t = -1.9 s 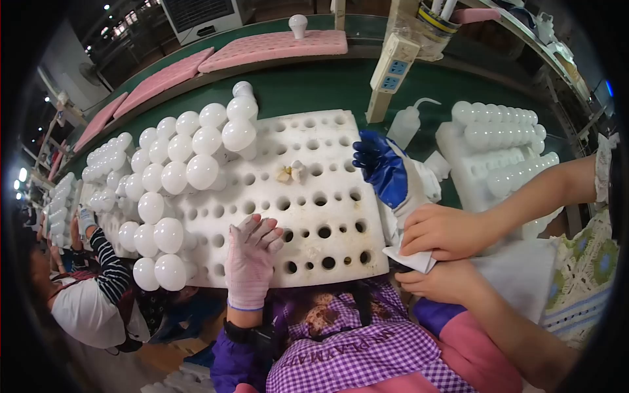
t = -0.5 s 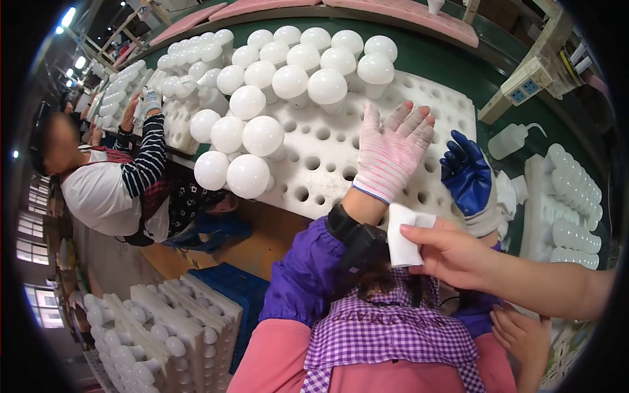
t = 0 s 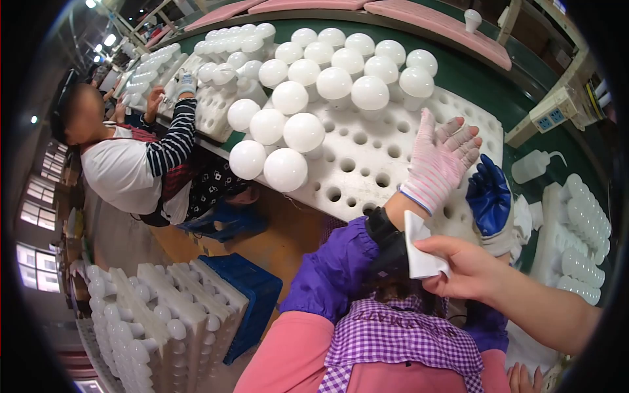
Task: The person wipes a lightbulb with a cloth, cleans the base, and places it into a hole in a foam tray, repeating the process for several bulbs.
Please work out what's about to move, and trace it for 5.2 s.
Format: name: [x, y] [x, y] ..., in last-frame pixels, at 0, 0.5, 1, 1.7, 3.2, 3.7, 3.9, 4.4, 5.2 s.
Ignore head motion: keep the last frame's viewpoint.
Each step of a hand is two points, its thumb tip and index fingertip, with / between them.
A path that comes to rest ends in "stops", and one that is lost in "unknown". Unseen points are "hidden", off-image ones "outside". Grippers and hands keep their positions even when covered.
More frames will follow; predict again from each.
white LED bulb: [285, 170] [285, 170] [285, 170] [288, 165] [394, 165] [379, 145] [373, 142] [383, 145] [451, 184]
left hand: [421, 108]/[458, 121] [414, 107]/[452, 120] [427, 107]/[462, 119] [311, 175]/[301, 146] [353, 148]/[383, 148] [340, 137]/[377, 135] [350, 133]/[376, 131] [380, 142]/[398, 138] [448, 184]/[447, 166]
right hand: [416, 240]/[405, 246] [409, 242]/[400, 246] [487, 200]/[477, 191] [493, 180]/[480, 159] [416, 228]/[412, 200] [494, 219]/[497, 208] [536, 238]/[534, 228] [529, 324]/[526, 316] [551, 292]/[545, 278]

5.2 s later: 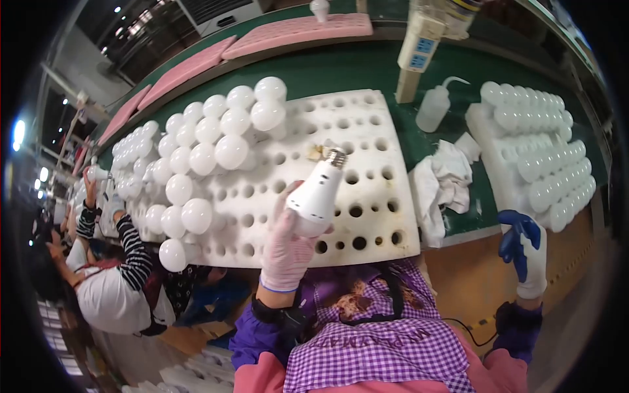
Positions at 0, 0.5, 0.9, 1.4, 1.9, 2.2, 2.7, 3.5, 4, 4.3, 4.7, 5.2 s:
white LED bulb: [316, 196] [332, 217] [327, 216] [298, 225] [296, 230] [293, 232] [294, 228] [297, 234] [279, 215] [279, 213] [284, 213] [270, 218]
small white cleaning wad: [324, 151] [324, 151] [324, 151] [324, 151] [323, 156] [305, 203] [319, 196] [316, 208] [337, 187] [330, 178] [306, 172] [315, 153]
left hand: [286, 211]/[300, 183] [308, 229]/[316, 198] [335, 246]/[311, 194] [317, 246]/[283, 213] [309, 249]/[277, 219] [308, 246]/[277, 219] [308, 245]/[276, 218] [310, 254]/[277, 221] [258, 221]/[270, 209] [237, 219]/[278, 203] [245, 220]/[293, 208] [241, 228]/[288, 213]
right hand: [518, 231]/[503, 217] [376, 173]/[349, 176] [358, 175]/[343, 182] [358, 155]/[351, 135] [316, 159]/[319, 145] [312, 208]/[305, 192] [328, 204]/[313, 191] [329, 204]/[312, 192] [343, 201]/[333, 180] [336, 195]/[325, 169] [313, 183]/[301, 159] [319, 165]/[314, 146]

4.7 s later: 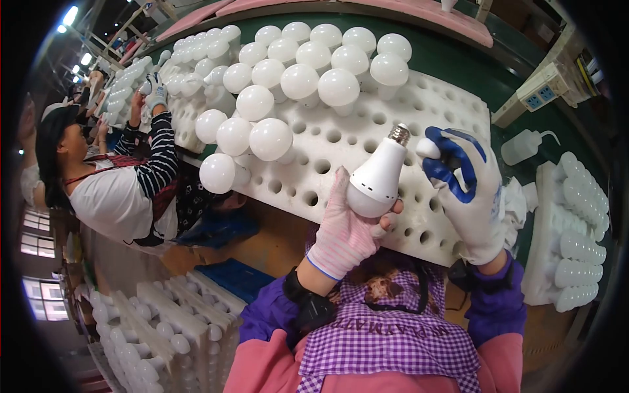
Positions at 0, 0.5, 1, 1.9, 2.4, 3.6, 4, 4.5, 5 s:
white LED bulb: [378, 177] [366, 175] [413, 189] [393, 187] [423, 111] hidden hidden [346, 24] [346, 24]
white LED bulb: [271, 140] [271, 140] [271, 140] [271, 140] [271, 140] [372, 194] [376, 198] [385, 207] [389, 205]
small white cleaning wad: [427, 148] [428, 132] [446, 137] stops
left hand: [333, 166]/[389, 175] [324, 172]/[385, 178] [405, 224]/[371, 168] [395, 216]/[370, 165] [338, 182]/[306, 139] [377, 224]/[359, 170] [373, 220]/[363, 178] [354, 209]/[371, 181] [372, 230]/[370, 184]
right hand: [436, 163]/[439, 135] [433, 147]/[437, 126] [465, 171]/[450, 152] [451, 162]/[431, 156] [457, 94]/[452, 86] [427, 166]/[400, 173] [424, 173]/[401, 170] [411, 217]/[407, 176] [415, 214]/[412, 175]

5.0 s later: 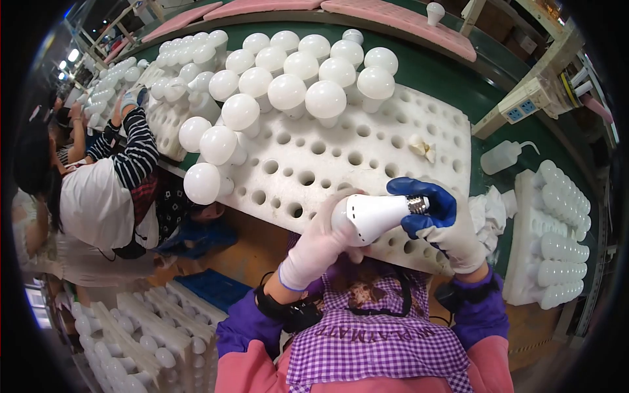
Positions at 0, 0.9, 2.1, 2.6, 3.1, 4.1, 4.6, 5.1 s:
white LED bulb: [374, 216] [379, 206] [373, 203] [372, 201] [373, 200] [369, 207] [364, 206] [364, 198]
left hand: [359, 241]/[356, 196] [378, 236]/[359, 177] [348, 216]/[344, 174] [346, 209]/[346, 174] [353, 219]/[346, 173] [367, 239]/[351, 178] [373, 232]/[350, 181] [372, 214]/[350, 180]
right hand: [401, 224]/[398, 187] [409, 198]/[398, 183] [403, 204]/[397, 188] [402, 202]/[398, 187] [404, 199]/[399, 186] [393, 220]/[395, 176] [432, 189]/[420, 162] [423, 167]/[429, 151]

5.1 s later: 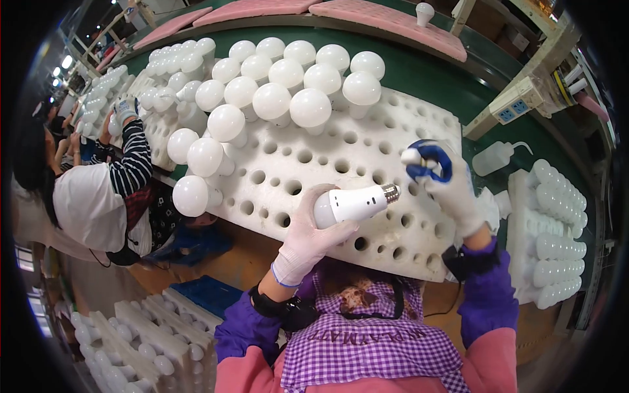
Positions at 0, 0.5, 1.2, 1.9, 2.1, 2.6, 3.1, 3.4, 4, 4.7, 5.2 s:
white LED bulb: [351, 205] [365, 222] [362, 218] [357, 196] [356, 200] [349, 198] [372, 216] [409, 219] [455, 243] [452, 240] [436, 206]
small white cleaning wad: [410, 156] [394, 195] [398, 193] [401, 182] [400, 187] [391, 197] [421, 150] [426, 153] stops
white cloth: [488, 208] [488, 208] [488, 208] [488, 208] [488, 208] [488, 208] [488, 208] [464, 227] [469, 256] [463, 253] [489, 217]
left hand: [356, 223]/[336, 188] [368, 248]/[351, 197] [355, 247]/[349, 192] [368, 217]/[328, 182] [339, 206]/[333, 178] [355, 224]/[323, 179] [363, 238]/[348, 195] [392, 222]/[384, 198] [445, 258]/[438, 224] [431, 262]/[453, 213] [408, 234]/[403, 175]
right hand: [410, 172]/[416, 156] [396, 200]/[396, 200] [409, 200]/[396, 199] [390, 193]/[394, 180] [394, 198]/[397, 181] [385, 203]/[397, 184] [419, 159]/[433, 140] [457, 220]/[476, 202] [464, 249]/[469, 224] [473, 235]/[471, 221] [472, 208]/[466, 188]

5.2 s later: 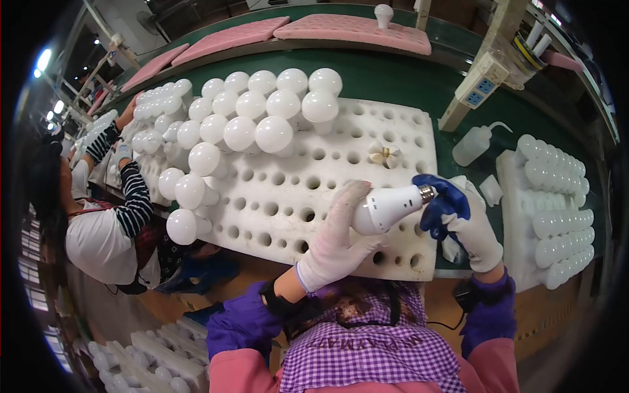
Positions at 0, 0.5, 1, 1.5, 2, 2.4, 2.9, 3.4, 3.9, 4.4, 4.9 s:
white LED bulb: [389, 207] [353, 78] [353, 78] [353, 78] [353, 78] hidden hidden hidden hidden hidden hidden
white LED bulb: [274, 135] [274, 135] [274, 135] [284, 139] [281, 216] [274, 229] [271, 237] [266, 236] [375, 107] [319, 50] [319, 50]
white LED bulb: [320, 107] [320, 107] [320, 107] [320, 107] [320, 107] [320, 107] [320, 107] [320, 107] [320, 107] [331, 136] [307, 219]
left hand: [377, 239]/[358, 182] [316, 208]/[293, 170] [317, 218]/[291, 169] [285, 164]/[278, 120] [290, 248]/[258, 186] [285, 256]/[280, 204] [295, 272]/[285, 208] [296, 268]/[292, 205] [323, 178]/[307, 126] [337, 165]/[311, 103] [315, 252]/[300, 187]
right hand: [437, 202]/[431, 182] [423, 115]/[421, 99] [439, 172]/[435, 152] [407, 222]/[397, 185] [327, 206]/[318, 202] [313, 225]/[316, 206] [308, 251]/[317, 206] [330, 248]/[335, 214] [414, 119]/[414, 96] [393, 176]/[372, 164] [346, 215]/[339, 203]

